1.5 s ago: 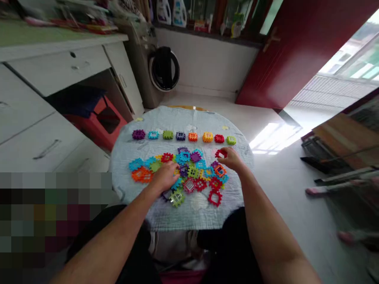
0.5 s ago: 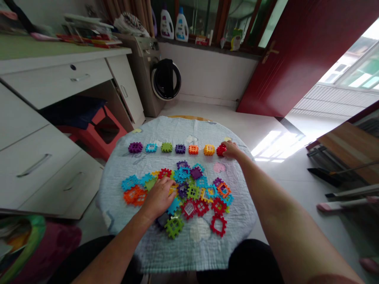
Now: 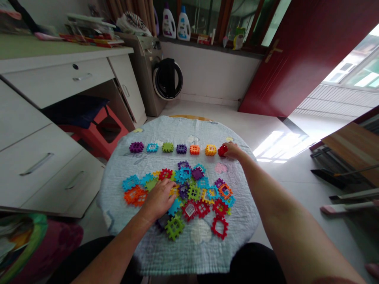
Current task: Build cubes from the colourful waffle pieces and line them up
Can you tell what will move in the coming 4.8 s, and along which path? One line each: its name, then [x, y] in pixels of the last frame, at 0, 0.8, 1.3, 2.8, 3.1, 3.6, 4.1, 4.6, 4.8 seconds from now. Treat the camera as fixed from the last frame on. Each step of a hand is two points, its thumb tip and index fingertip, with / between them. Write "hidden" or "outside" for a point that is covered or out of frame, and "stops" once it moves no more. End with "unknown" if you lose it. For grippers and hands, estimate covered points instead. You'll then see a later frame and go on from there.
red waffle window piece: [189, 210] [189, 210] [189, 210] [189, 210] [192, 209] [189, 196] [186, 189] [187, 190] [188, 194]
red waffle lattice piece: [203, 208] [203, 208] [203, 208] [203, 208] [203, 208] [203, 208] [198, 205] [199, 196] [196, 193]
left hand: [174, 194]/[177, 187] [173, 194]/[175, 187] [174, 195]/[177, 186] [181, 200]/[185, 186] [197, 220]/[193, 203] [191, 202]/[190, 202] [186, 193]/[187, 188] [186, 193]/[188, 187] [190, 192]/[193, 191]
right hand: [224, 155]/[222, 148] [223, 170]/[222, 160] [213, 206]/[210, 194] [206, 202]/[202, 200] [208, 211]/[206, 209] [206, 215]/[201, 206] [200, 213]/[197, 205] [204, 194]/[198, 192] [200, 192]/[197, 189]

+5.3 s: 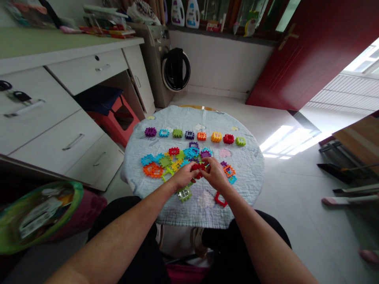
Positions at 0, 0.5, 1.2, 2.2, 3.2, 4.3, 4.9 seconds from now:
red waffle window piece: [196, 170] [196, 168] [194, 167] [229, 137] [228, 138] hidden hidden
red waffle lattice piece: [199, 170] [198, 167] [195, 166] [229, 135] stops
left hand: [203, 170]/[202, 169] [202, 168]/[199, 168] [201, 166]/[200, 165] [190, 158]/[189, 157] [190, 159]/[189, 158] [188, 160]/[186, 158] [187, 162]/[190, 160]
right hand: [202, 171]/[201, 162] [195, 174]/[199, 166] [197, 173]/[196, 166] [230, 140]/[231, 136] [229, 142]/[229, 134] [223, 175]/[217, 168] [195, 171]/[194, 156]

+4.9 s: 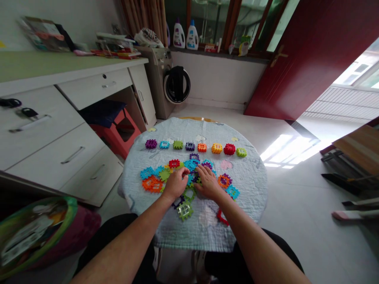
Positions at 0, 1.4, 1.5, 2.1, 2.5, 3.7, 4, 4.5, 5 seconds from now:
dark purple waffle piece: [194, 178] [194, 178] [194, 178] [181, 166] [173, 158] [185, 166] [191, 169] [191, 171] [187, 152]
dark purple waffle frame piece: [178, 202] [178, 202] [178, 202] [178, 202] [178, 202] [191, 175] [193, 170] [192, 171] [189, 152]
left hand: [187, 176]/[191, 174] [190, 188]/[190, 178] [189, 187]/[190, 177] [187, 170]/[182, 163] [176, 160]/[173, 157] [185, 167]/[184, 163] [195, 175]/[194, 166] [197, 178]/[194, 169] [190, 159]/[190, 147]
right hand: [197, 185]/[195, 168] [209, 186]/[205, 185] [209, 188]/[205, 184] [194, 190]/[189, 184] [183, 201]/[182, 199] [193, 177]/[192, 170] [195, 174]/[195, 168] [193, 178]/[194, 169] [215, 171]/[214, 165]

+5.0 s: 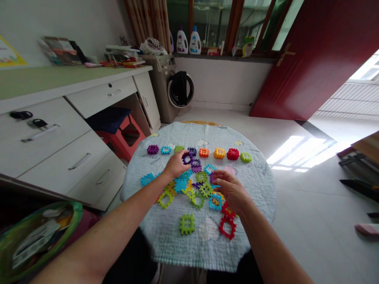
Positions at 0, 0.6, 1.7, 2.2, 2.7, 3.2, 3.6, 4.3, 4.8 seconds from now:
dark purple waffle piece: [187, 159] [193, 149] stops
dark purple waffle frame piece: [187, 159] [196, 149] hidden hidden hidden hidden hidden hidden hidden
orange waffle frame piece: [229, 189] [229, 189] [229, 189] [229, 189] [229, 189] [229, 189] [228, 190] [222, 194] hidden
left hand: [190, 166]/[190, 153] [189, 154]/[194, 148] [175, 154]/[178, 147] [194, 168]/[198, 165] [185, 174]/[191, 167] [173, 184]/[176, 179] [176, 189]/[180, 182] [181, 192]/[192, 185] [181, 184]/[187, 176]
right hand: [215, 180]/[214, 174] [218, 177]/[217, 171] [206, 191]/[204, 186] [207, 202]/[204, 195] [226, 189]/[217, 186] [239, 183]/[232, 179] [231, 191]/[231, 183] [226, 192]/[222, 191] [199, 192]/[199, 181]

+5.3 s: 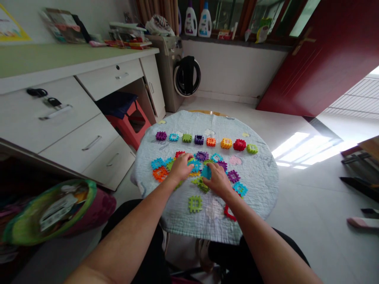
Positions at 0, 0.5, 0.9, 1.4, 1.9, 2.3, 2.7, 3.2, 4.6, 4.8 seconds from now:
light blue solid waffle piece: [205, 172] [207, 174] [207, 174] [207, 174] [207, 174] [207, 174] [211, 174] [208, 170] [175, 135] [175, 135]
left hand: [193, 166]/[194, 159] [192, 172]/[192, 163] [189, 172]/[194, 163] [186, 163]/[191, 156] [202, 172]/[210, 165] [209, 182]/[211, 166] [209, 180]/[210, 172] [212, 178]/[211, 166] [172, 140]/[175, 132] [173, 141]/[174, 133]
right hand: [205, 178]/[206, 166] [207, 181]/[206, 167] [208, 180]/[206, 170] [209, 181]/[207, 170] [219, 176]/[215, 160] [222, 184]/[219, 169] [223, 186]/[219, 170] [215, 173]/[209, 164] [209, 173]/[208, 168] [210, 174]/[208, 169]

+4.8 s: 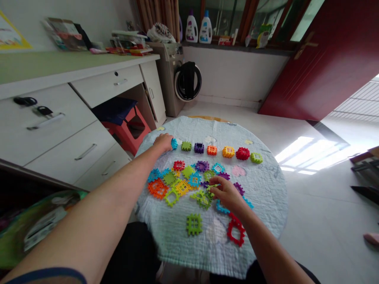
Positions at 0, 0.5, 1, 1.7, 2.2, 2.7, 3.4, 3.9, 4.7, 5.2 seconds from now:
purple solid waffle piece: [224, 179] [224, 179] [224, 179] [224, 180] [237, 174] hidden hidden hidden hidden hidden
left hand: [171, 149]/[173, 141] [172, 153]/[176, 143] [174, 151]/[177, 136] [191, 203]/[196, 192] [189, 184]/[192, 175] [194, 188]/[199, 173] [193, 195]/[195, 183] [190, 185]/[192, 175] [191, 186]/[193, 175] [192, 188]/[194, 175]
right hand: [211, 189]/[209, 184] [214, 189]/[212, 184] [224, 181]/[223, 176] [226, 187]/[222, 175] [237, 179]/[237, 168] [227, 187]/[224, 177] [234, 182]/[229, 179] [222, 187]/[224, 174] [217, 173]/[219, 166] [218, 173]/[219, 166]

